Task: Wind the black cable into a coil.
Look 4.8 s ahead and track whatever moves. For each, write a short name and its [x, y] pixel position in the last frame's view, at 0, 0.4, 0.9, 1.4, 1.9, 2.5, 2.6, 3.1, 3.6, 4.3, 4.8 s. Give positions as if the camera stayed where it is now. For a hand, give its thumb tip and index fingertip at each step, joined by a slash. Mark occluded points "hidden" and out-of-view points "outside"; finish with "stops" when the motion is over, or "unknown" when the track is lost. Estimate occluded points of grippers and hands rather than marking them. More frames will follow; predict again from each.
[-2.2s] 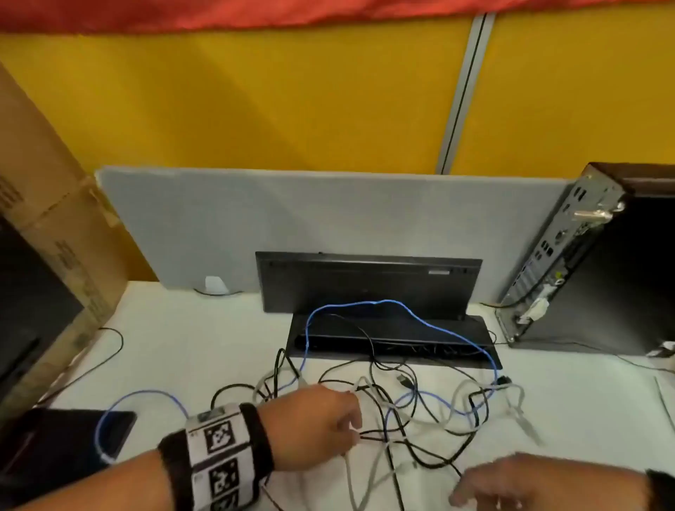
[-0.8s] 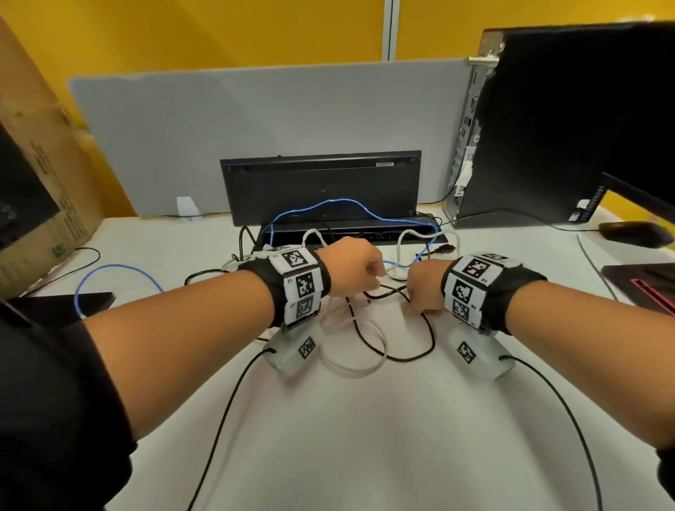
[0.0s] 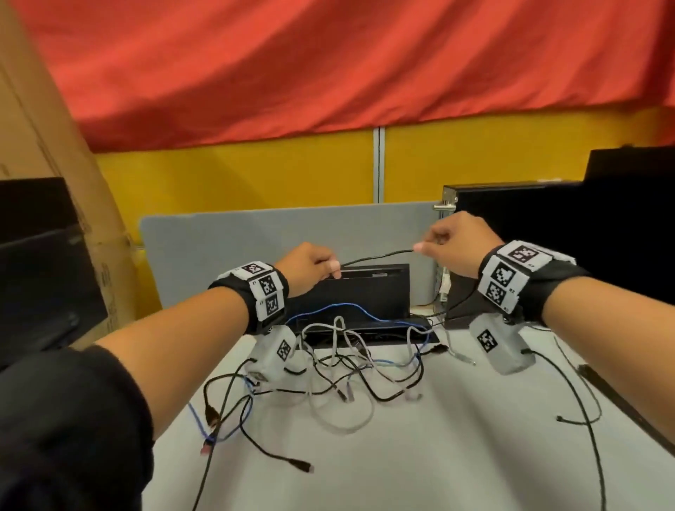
black USB cable: [380, 256] [380, 238] [363, 247] [358, 246] [363, 247] [351, 260] [352, 259] [351, 249] [367, 250] [356, 253] [322, 278]
left hand: [337, 262]/[339, 278] [290, 242]/[291, 257] [324, 235]/[324, 248] [307, 247]/[307, 262] [266, 258]/[265, 273] [330, 236]/[330, 251] [325, 235]/[326, 251] [316, 244]/[314, 262] [291, 259]/[289, 279] [324, 245]/[343, 236] [325, 297]/[332, 253]
right hand: [413, 245]/[426, 255] [469, 221]/[478, 231] [401, 247]/[395, 238] [400, 233]/[408, 247] [451, 229]/[457, 242] [344, 244]/[337, 249] [357, 241]/[339, 247] [381, 234]/[382, 248] [435, 233]/[435, 248] [426, 314]/[421, 330] [349, 292]/[365, 314]

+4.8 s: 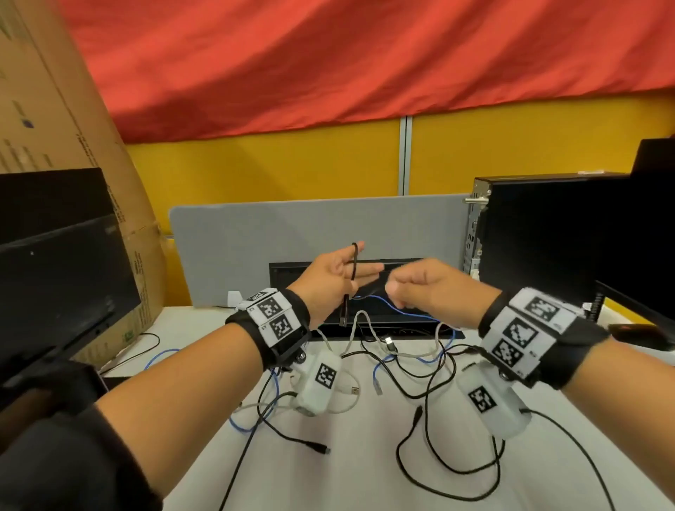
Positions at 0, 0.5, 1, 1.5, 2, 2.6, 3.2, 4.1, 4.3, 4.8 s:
black USB cable: [354, 272] [381, 275] [359, 275] [370, 292] [372, 265] [342, 271] [371, 282] [354, 280] [363, 289] [383, 287]
left hand: [355, 291]/[363, 246] [374, 292]/[411, 266] [361, 245]/[371, 235] [373, 286]/[401, 272] [372, 248]/[395, 246] [348, 253]/[344, 234] [381, 263]/[407, 264] [368, 270]/[373, 252] [374, 275]/[385, 293] [380, 257]/[403, 283]
right hand: [383, 286]/[400, 309] [405, 244]/[406, 267] [370, 313]/[383, 342] [383, 247]/[396, 269] [401, 259]/[390, 274] [369, 294]/[378, 312] [393, 238]/[389, 256] [364, 289]/[386, 294] [387, 253]/[380, 257] [404, 247]/[390, 244]

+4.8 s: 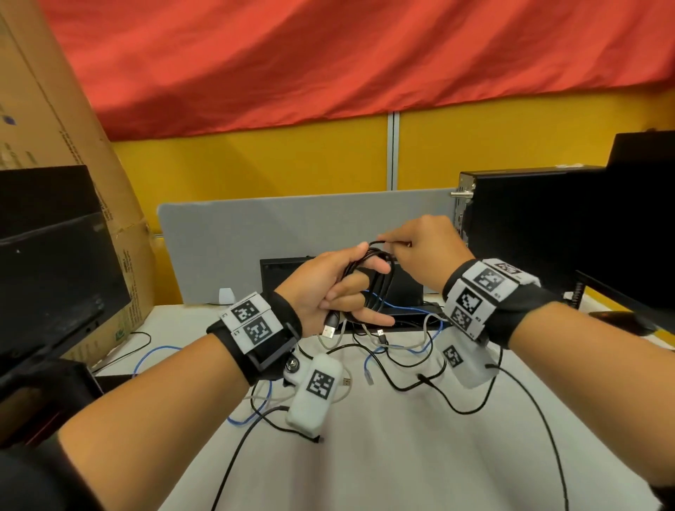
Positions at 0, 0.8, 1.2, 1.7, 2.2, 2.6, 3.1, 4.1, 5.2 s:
black USB cable: [371, 278] [360, 275] [360, 281] [359, 283] [354, 279] [354, 276] [315, 265] [355, 273] [363, 303]
left hand: [367, 249]/[389, 273] [355, 250]/[349, 275] [349, 247]/[352, 271] [348, 246]/[351, 268] [341, 245]/[344, 267] [340, 245]/[341, 268] [296, 237]/[302, 255] [341, 240]/[341, 260] [344, 283]/[360, 288]
right hand: [391, 239]/[378, 237] [359, 278]/[358, 284] [361, 272]/[358, 284] [351, 280]/[353, 259] [360, 253]/[349, 271] [381, 249]/[374, 257] [382, 248]/[379, 258] [375, 262]/[377, 265] [370, 290]/[364, 283]

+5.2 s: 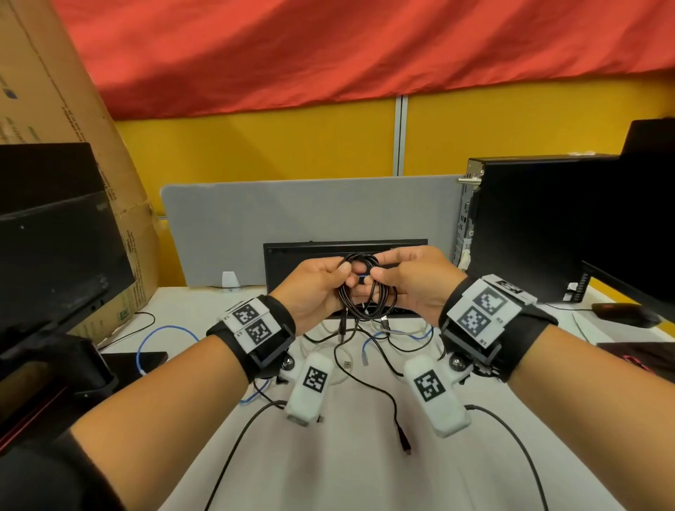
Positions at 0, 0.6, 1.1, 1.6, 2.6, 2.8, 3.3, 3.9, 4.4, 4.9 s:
black USB cable: [366, 287] [360, 316] [356, 317] [351, 313] [345, 307] [354, 309] [357, 310] [364, 310] [373, 316] [362, 316]
left hand: [348, 267]/[364, 271] [358, 281]/[365, 293] [354, 281]/[358, 291] [347, 278]/[352, 290] [321, 277]/[330, 288] [328, 277]/[340, 288] [330, 278]/[341, 290] [339, 283]/[355, 292] [349, 309]/[366, 308] [358, 281]/[368, 297]
right hand: [374, 274]/[368, 266] [353, 310]/[360, 292] [371, 311]/[379, 322] [377, 300]/[378, 312] [400, 318]/[395, 324] [383, 326]/[375, 328] [388, 302]/[382, 312] [373, 307]/[364, 311] [371, 318]/[372, 319] [396, 311]/[400, 321]

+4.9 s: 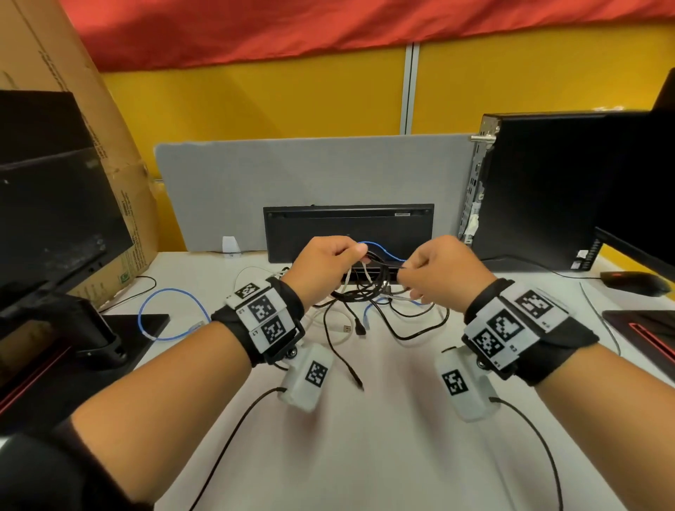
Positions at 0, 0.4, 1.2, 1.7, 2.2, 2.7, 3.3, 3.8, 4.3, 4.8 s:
black USB cable: [365, 278] [354, 271] [338, 269] [353, 267] [371, 262] [377, 254] [367, 258] [371, 271] [387, 298] [384, 277]
left hand: [361, 242]/[371, 259] [345, 238]/[358, 251] [325, 236]/[334, 252] [332, 243]/[341, 252] [347, 236]/[356, 245] [353, 230]/[365, 238] [341, 239]/[352, 246] [351, 267]/[358, 249] [382, 280]/[386, 273] [370, 254]/[372, 248]
right hand: [400, 273]/[404, 283] [400, 243]/[387, 254] [409, 232]/[405, 251] [404, 263]/[387, 265] [403, 243]/[396, 237] [385, 254]/[381, 240] [398, 267]/[385, 244] [409, 234]/[400, 244] [407, 232]/[398, 239] [414, 252]/[405, 265]

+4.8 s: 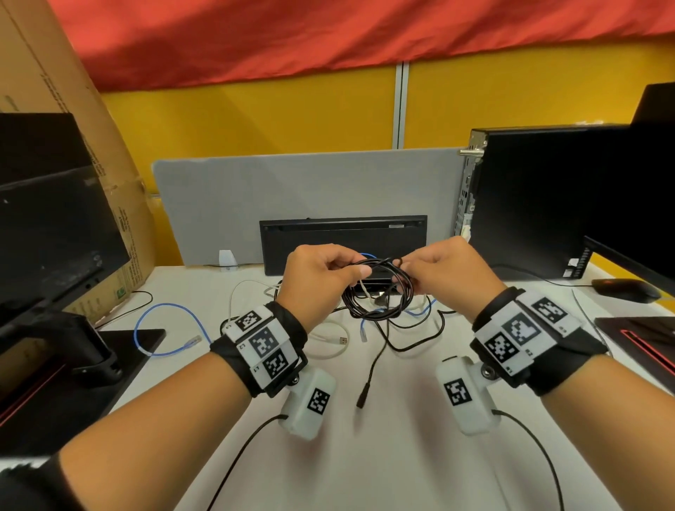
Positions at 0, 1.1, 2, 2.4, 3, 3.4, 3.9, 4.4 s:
black USB cable: [378, 289] [384, 289] [374, 297] [363, 296] [362, 287] [361, 280] [358, 277] [375, 284]
left hand: [364, 267]/[365, 261] [371, 272]/[365, 274] [366, 258]/[367, 281] [354, 269]/[351, 284] [348, 260]/[348, 272] [347, 252]/[351, 264] [344, 252]/[347, 261] [356, 277]/[364, 278]
right hand: [406, 264]/[398, 277] [390, 267]/[386, 263] [372, 261]/[368, 251] [411, 234]/[407, 270] [394, 268]/[387, 257] [391, 270]/[391, 264] [374, 269]/[368, 270] [383, 264]/[378, 257]

